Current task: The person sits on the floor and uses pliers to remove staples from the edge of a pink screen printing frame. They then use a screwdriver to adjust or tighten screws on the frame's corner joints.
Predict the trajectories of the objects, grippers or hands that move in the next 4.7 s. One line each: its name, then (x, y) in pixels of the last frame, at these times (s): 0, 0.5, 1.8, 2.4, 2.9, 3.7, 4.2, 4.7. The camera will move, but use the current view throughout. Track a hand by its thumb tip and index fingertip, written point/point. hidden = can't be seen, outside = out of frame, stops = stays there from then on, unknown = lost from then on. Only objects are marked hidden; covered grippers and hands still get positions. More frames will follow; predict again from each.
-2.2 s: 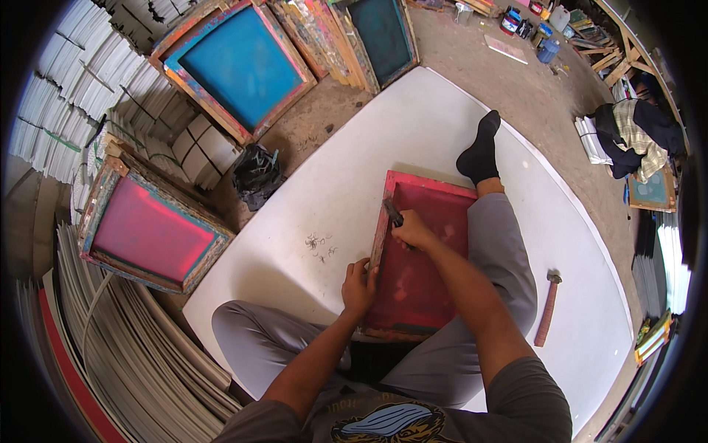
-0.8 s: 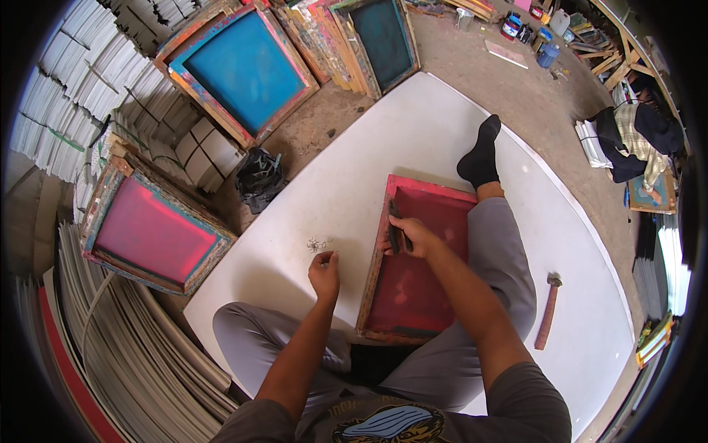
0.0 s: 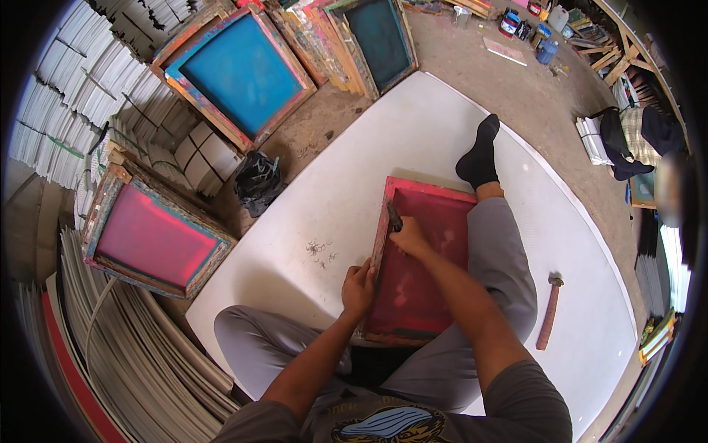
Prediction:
black pliers: (396, 220) (370, 255) (394, 223) (395, 215) (369, 253) (390, 219) (399, 217) (397, 214)
left hand: (373, 269)/(369, 259) (347, 238)/(356, 241) (375, 265)/(369, 260) (375, 267)/(368, 261) (345, 239)/(357, 239) (347, 249)/(343, 248) (376, 261)/(368, 254) (375, 262)/(368, 255)
right hand: (392, 235)/(395, 233) (367, 269)/(372, 269) (387, 208)/(383, 222) (393, 231)/(395, 228) (370, 266)/(374, 264) (392, 204)/(382, 222) (389, 216)/(389, 223) (391, 227)/(394, 225)

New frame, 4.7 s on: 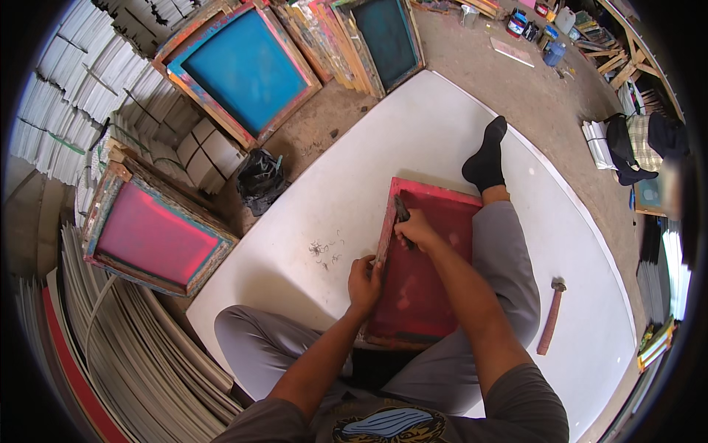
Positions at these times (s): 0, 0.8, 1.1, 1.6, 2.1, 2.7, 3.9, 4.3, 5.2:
black pliers: (403, 215) (364, 261) (390, 222) (399, 216) (406, 213) (406, 203) (398, 215) (400, 217) (406, 208)
left hand: (379, 263)/(373, 256) (334, 239)/(339, 242) (327, 242)/(324, 243) (378, 266)/(373, 260) (378, 267)/(373, 260) (379, 263)/(373, 257) (329, 244)/(325, 249) (375, 266)/(371, 264) (376, 267)/(372, 265)
right hand: (396, 228)/(399, 226) (354, 258)/(359, 266) (385, 208)/(378, 223) (390, 204)/(386, 213) (400, 224)/(403, 221) (405, 217)/(407, 214) (391, 204)/(385, 218) (397, 200)/(389, 217) (404, 221)/(406, 220)

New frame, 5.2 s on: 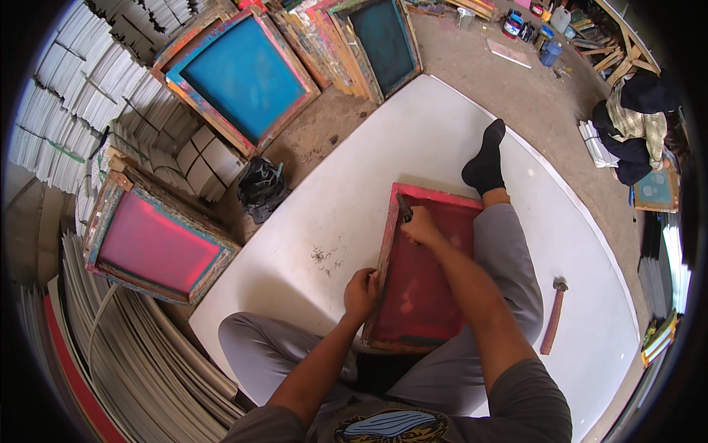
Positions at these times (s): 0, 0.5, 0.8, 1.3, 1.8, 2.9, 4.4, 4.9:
black pliers: (406, 213) (368, 262) (384, 232) (390, 215) (404, 213) (369, 265) (414, 174) (416, 192)
left hand: (377, 273)/(373, 271) (342, 243)/(353, 245) (339, 256)/(331, 253) (339, 266)/(328, 258) (389, 286)/(374, 270) (341, 250)/(351, 250) (362, 275)/(355, 268) (396, 284)/(377, 268)
right hand: (404, 226)/(406, 225) (367, 273)/(375, 274) (379, 220)/(373, 234) (390, 198)/(381, 209) (396, 220)/(399, 222) (371, 278)/(378, 278) (419, 175)/(419, 166) (427, 197)/(426, 195)

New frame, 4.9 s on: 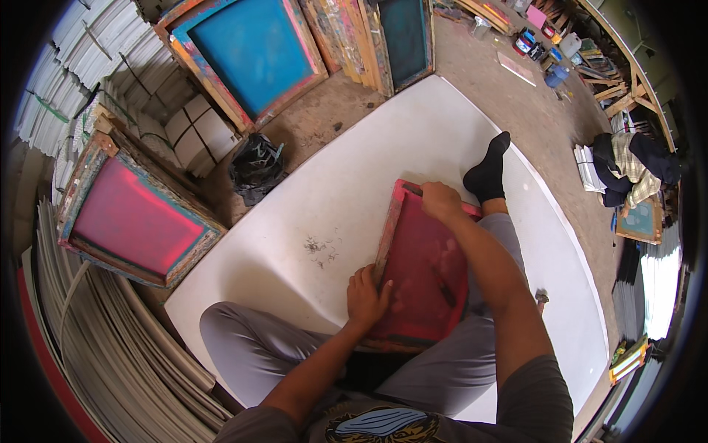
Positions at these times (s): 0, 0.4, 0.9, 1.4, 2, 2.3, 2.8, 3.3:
black pliers: (417, 192) (415, 199) (379, 237) (362, 254) (401, 208) (411, 205) (418, 203) (410, 205)
left hand: (390, 282)/(371, 264) (389, 280)/(372, 263) (350, 240)/(355, 240) (335, 235)/(337, 241) (324, 252)/(317, 249) (327, 254)/(322, 253) (339, 257)/(335, 256) (358, 268)/(354, 262)
right hand: (428, 198)/(427, 196) (419, 208)/(417, 203) (379, 247)/(383, 241) (354, 260)/(361, 265) (394, 194)/(392, 206) (401, 196)/(409, 209) (409, 196)/(416, 205) (401, 206)/(404, 210)

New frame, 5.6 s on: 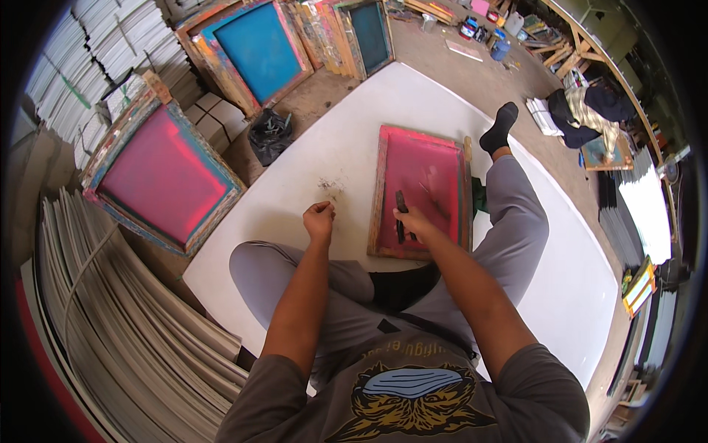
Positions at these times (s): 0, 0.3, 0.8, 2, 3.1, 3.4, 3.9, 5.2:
black pliers: (402, 214) (411, 211) (418, 212) stops
left hand: (331, 204)/(329, 203) (320, 196)/(318, 195) (370, 215)/(361, 213) (379, 211)/(367, 200) stops
right hand: (392, 210)/(393, 216) (402, 218)/(410, 215) (409, 225)/(425, 217) (382, 184)/(379, 181) stops

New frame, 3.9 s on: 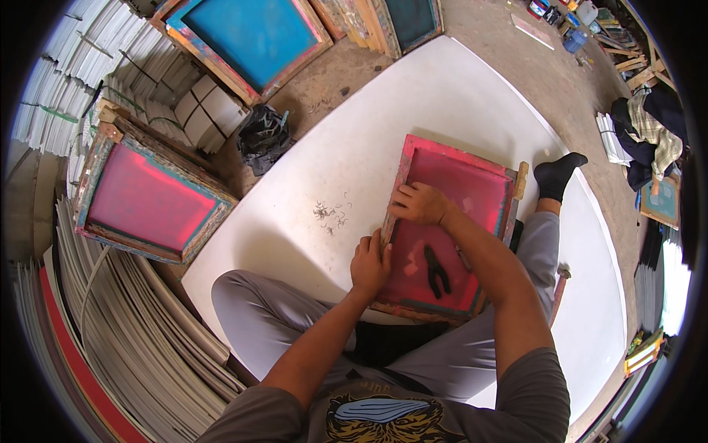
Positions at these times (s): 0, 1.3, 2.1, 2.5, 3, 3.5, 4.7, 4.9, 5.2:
thin pink-stained tape strip: hidden hidden (405, 184) (418, 154) (427, 140) (411, 150) (426, 149) (395, 179) (351, 206)
right hand: (400, 209)/(398, 208) (399, 213)/(395, 209) (413, 177)/(411, 180) (431, 136)/(424, 138) (433, 105)/(430, 111) (415, 156)/(417, 155) (428, 145)/(423, 155) (396, 176)/(396, 183) (346, 204)/(346, 197)

